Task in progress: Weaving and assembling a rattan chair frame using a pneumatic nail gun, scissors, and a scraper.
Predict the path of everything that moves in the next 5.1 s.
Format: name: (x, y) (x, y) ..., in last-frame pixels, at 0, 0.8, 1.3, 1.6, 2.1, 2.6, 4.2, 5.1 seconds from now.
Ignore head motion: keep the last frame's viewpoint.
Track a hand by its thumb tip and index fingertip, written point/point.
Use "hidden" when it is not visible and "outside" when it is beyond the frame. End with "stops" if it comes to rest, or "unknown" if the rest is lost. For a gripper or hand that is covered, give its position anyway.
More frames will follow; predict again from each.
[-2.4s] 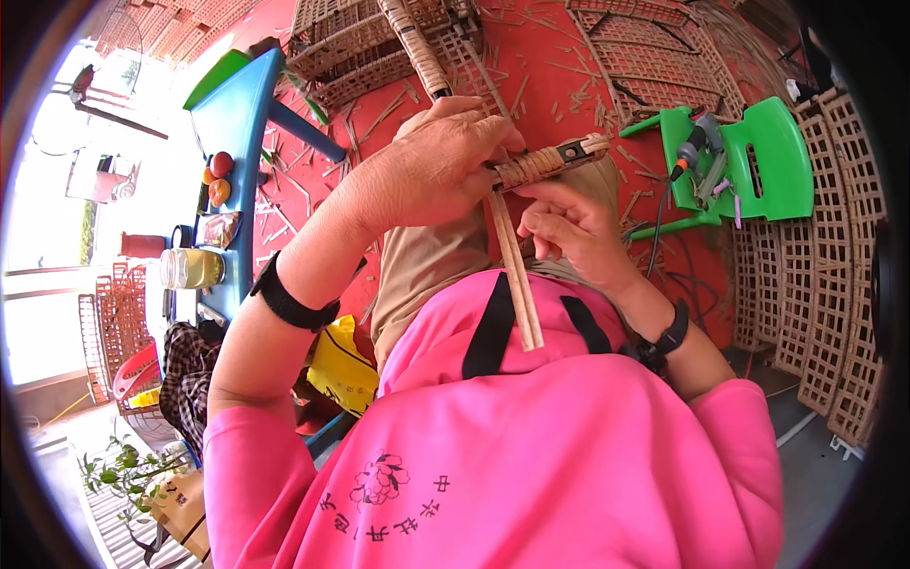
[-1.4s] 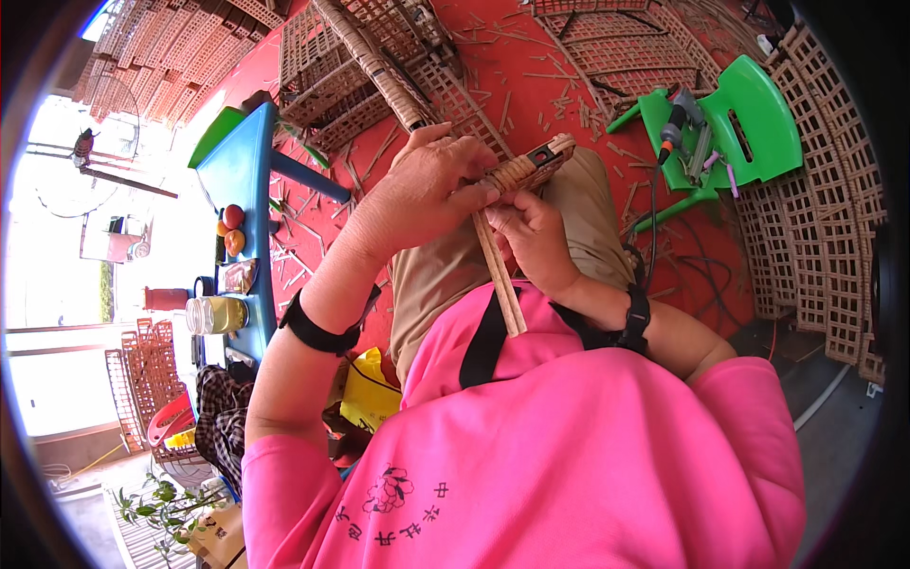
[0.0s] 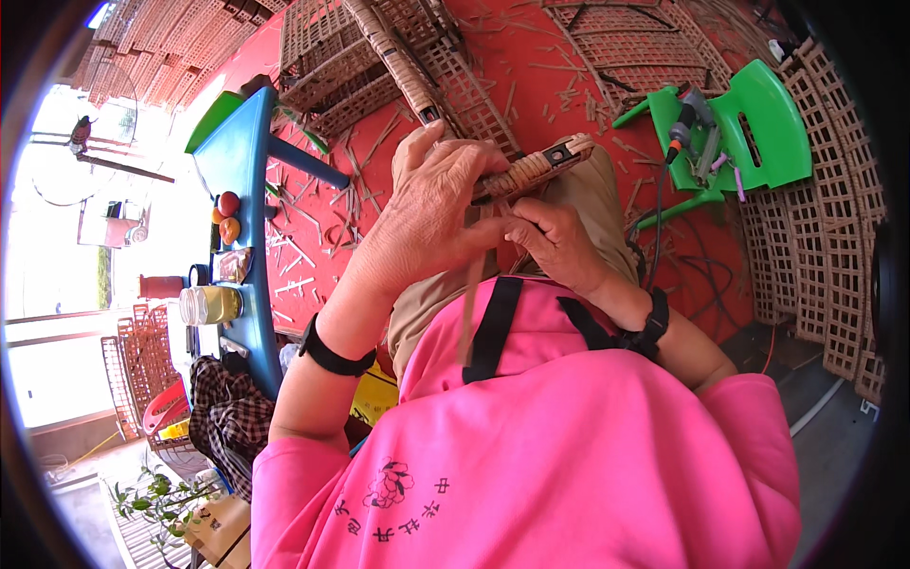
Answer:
woven rattan chair frame: (431, 114) (433, 114) (422, 107) (420, 110) (418, 111) (417, 110) (412, 114) (413, 119)
flat rattan strip: (473, 292) (515, 214) (510, 211) (510, 208) (499, 213) (503, 209) (490, 199) (478, 296)
left hand: (504, 212)/(497, 171) (499, 217)/(495, 198) (491, 213)/(489, 165) (489, 218)/(487, 170) (487, 218)/(488, 168) (492, 217)/(488, 168) (487, 217)/(486, 171) (504, 217)/(454, 175)
right hand: (502, 229)/(512, 228) (522, 229)/(523, 213) (531, 237)/(511, 221) (543, 222)/(517, 200) (507, 211)/(500, 213) (509, 208)/(506, 209) (513, 201)/(502, 185) (448, 172)/(448, 166)

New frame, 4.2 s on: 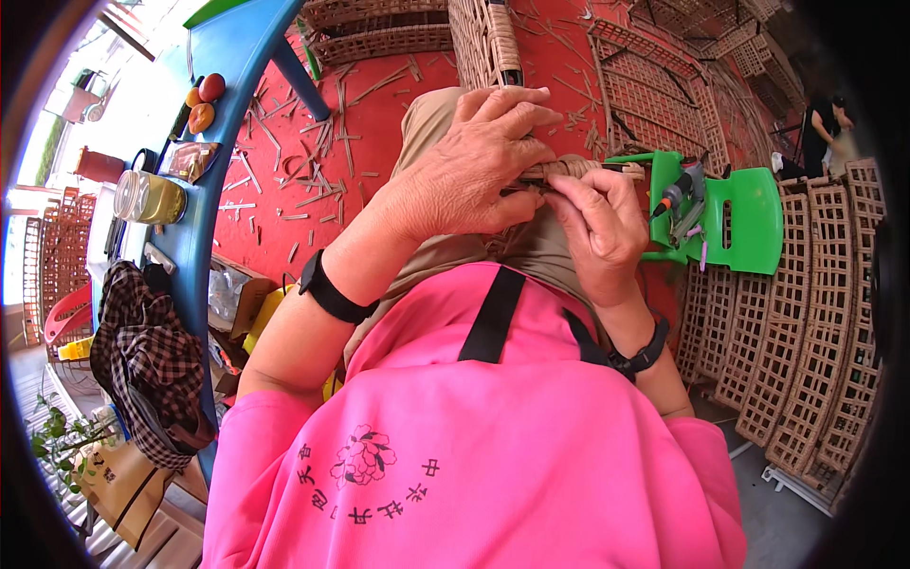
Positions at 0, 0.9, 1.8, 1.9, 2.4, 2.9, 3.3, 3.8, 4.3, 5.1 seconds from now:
woven rattan chair frame: (505, 68) (512, 74) (514, 79) (513, 78) (512, 80) (515, 78) (514, 79) (525, 70) (515, 65) (523, 78)
gray pneumatic nail gun: (685, 192) (685, 192) (685, 192) (685, 192) (685, 192) (685, 192) (685, 192) (685, 192) (686, 184) (752, 219)
flat rattan strip: (540, 185) (504, 277) (515, 273) (513, 274) (514, 275) (519, 269) (512, 264) (499, 248) (530, 220) (531, 260)
left hand: (531, 201)/(548, 157) (550, 208)/(522, 147) (534, 210)/(537, 197) (534, 215)/(537, 201) (525, 206)/(521, 195) (519, 154)/(507, 156) (520, 186)/(513, 163) (510, 181)/(500, 172) (534, 204)/(517, 179) (535, 167)/(533, 156)
right hand: (557, 196)/(564, 177) (526, 141)/(531, 135) (544, 168)/(547, 163) (538, 158)/(548, 159) (536, 165)/(556, 174) (537, 188)/(558, 171) (527, 183)/(557, 176) (658, 141)/(668, 112) (668, 185)/(692, 199) (723, 261)/(736, 238)

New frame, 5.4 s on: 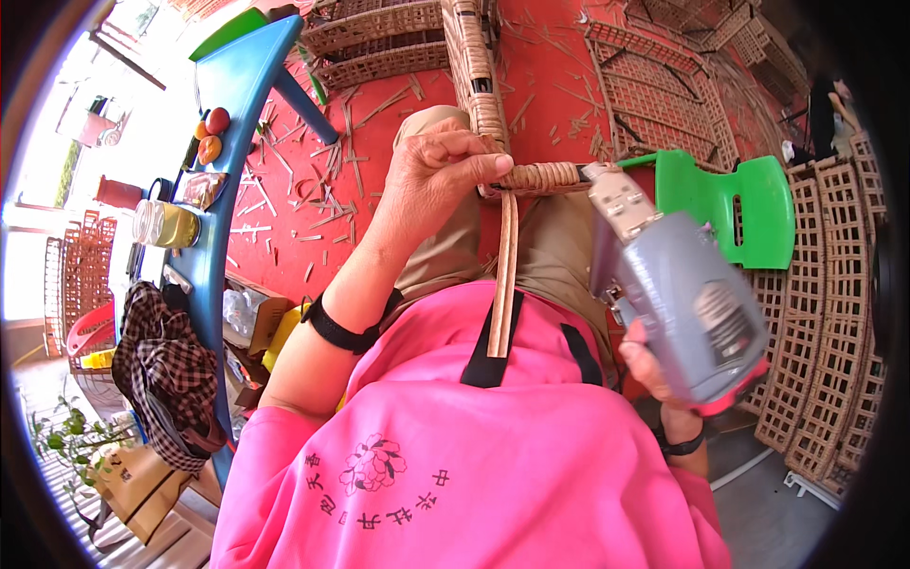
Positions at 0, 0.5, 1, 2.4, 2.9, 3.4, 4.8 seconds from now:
gray pneumatic nail gun: (680, 296) (596, 315) (585, 311) (574, 309) (558, 315) (558, 313) (549, 308)
flat rattan strip: (505, 277) (497, 283) (491, 283) stops
left hand: (503, 166)/(497, 165) (488, 182)/(484, 169) (496, 169)/(486, 153) (499, 161)/(485, 169) (496, 180)/(491, 174) (487, 197)/(495, 207) (497, 197)/(493, 205)
right hand: (629, 345)/(639, 319) (582, 345)/(601, 287) (574, 334)/(601, 275) (575, 329)/(586, 281) (564, 328)/(583, 277) (567, 323)/(581, 274) (564, 324)/(578, 271)

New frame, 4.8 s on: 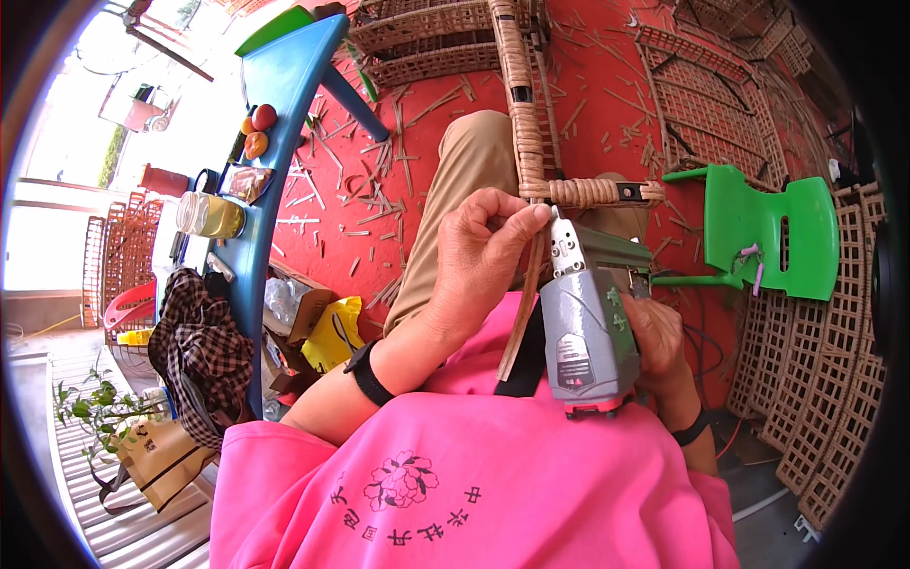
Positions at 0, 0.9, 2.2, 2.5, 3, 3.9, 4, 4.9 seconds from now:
woven rattan chair frame: (522, 97) (522, 95) (524, 95) (521, 96) (523, 95) (521, 88) (522, 90) (510, 60)
gray pneumatic nail gun: (586, 327) (585, 322) (585, 318) (583, 322) (581, 322) (601, 328) (608, 331) (713, 311)
flat rattan strip: (526, 302) (523, 288) (525, 298) (523, 295) (518, 293) (540, 302) (541, 302) (591, 303)
left hand: (540, 211)/(536, 218) (534, 197)/(528, 213) (531, 200)/(534, 218) (535, 216)/(531, 217) (522, 164)/(508, 142) (539, 157)/(531, 143) (539, 164)/(537, 149) (586, 167)/(578, 155)
right hand: (599, 344)/(618, 293) (601, 338)/(615, 288) (598, 339)/(616, 287) (597, 341)/(612, 288) (597, 340)/(614, 288) (615, 334)/(631, 292) (619, 333)/(636, 292) (657, 382)/(669, 343)

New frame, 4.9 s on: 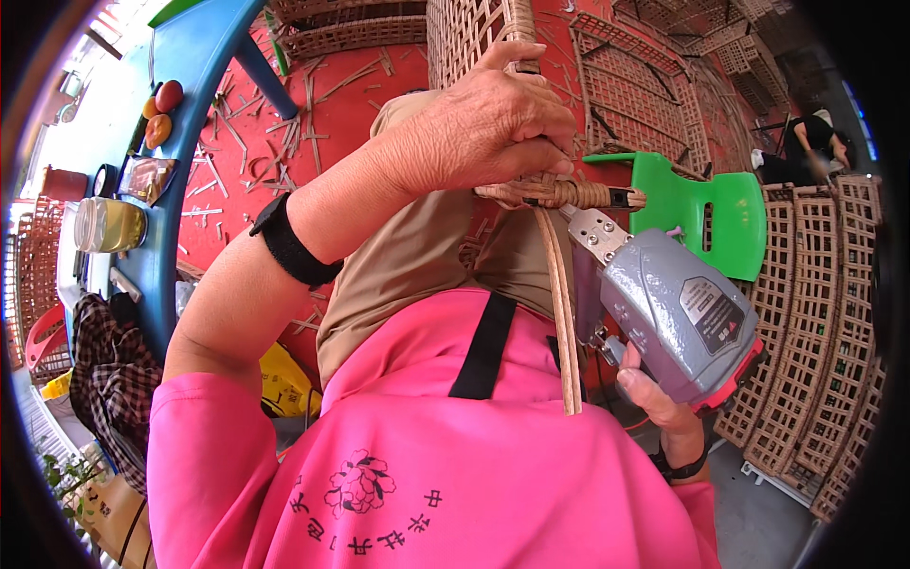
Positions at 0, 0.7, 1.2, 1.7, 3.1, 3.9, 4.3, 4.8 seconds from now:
woven rattan chair frame: (491, 40) (483, 42) (473, 43) (476, 48) (476, 44) (555, 51) (552, 65) (551, 65)
gray pneumatic nail gun: (665, 306) (626, 305) (593, 301) (609, 285) (739, 273) (675, 183) (670, 189) (670, 189)
flat rattan strip: (562, 310) (548, 309) (525, 310) (521, 309) (545, 309) (498, 290) (489, 261) (492, 273)
left hand: (560, 168)/(551, 154) (571, 165)/(561, 152) (560, 161)/(550, 150) (561, 159)/(551, 149) (548, 169)/(538, 153) (504, 207)/(490, 183) stops
right hand: (613, 372)/(623, 336) (604, 373)/(624, 357) (581, 377)/(595, 363) (580, 375)/(596, 360) (723, 319)/(722, 289) (637, 192)/(662, 191) (672, 236)/(673, 249) (664, 246)/(680, 261)

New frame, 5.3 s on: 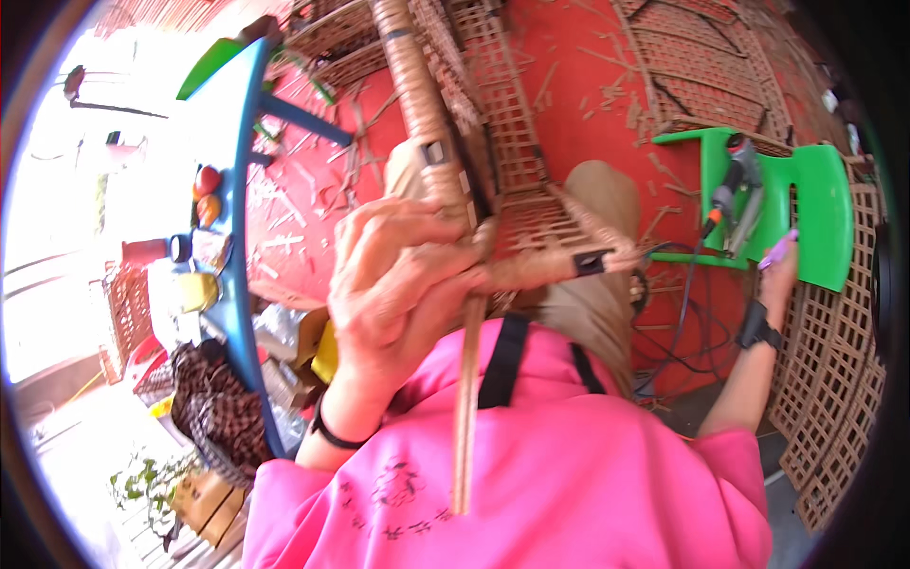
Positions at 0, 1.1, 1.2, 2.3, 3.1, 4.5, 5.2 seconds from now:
woven rattan chair frame: (455, 156) (419, 158) (418, 158) (419, 158) (418, 167) stops
purple-handled scissors: (778, 250) (522, 280) (520, 280) (530, 268) (747, 212) (525, 136) (536, 129)
flat rattan strip: (468, 398) (472, 401) (472, 401) (470, 403) (483, 396) (343, 245) (376, 216)
left hand: (471, 280)/(459, 256) (459, 306)/(446, 302) (458, 305)/(444, 301) (451, 300)/(444, 299) (450, 323)/(430, 278) (356, 263)/(392, 283) (385, 249)/(433, 268)
right hand: (788, 240)/(782, 239) (603, 308)/(554, 236) (600, 307)/(551, 235) (599, 284)/(546, 222) (708, 260)/(728, 173) (523, 184)/(576, 82) (532, 187)/(580, 86)

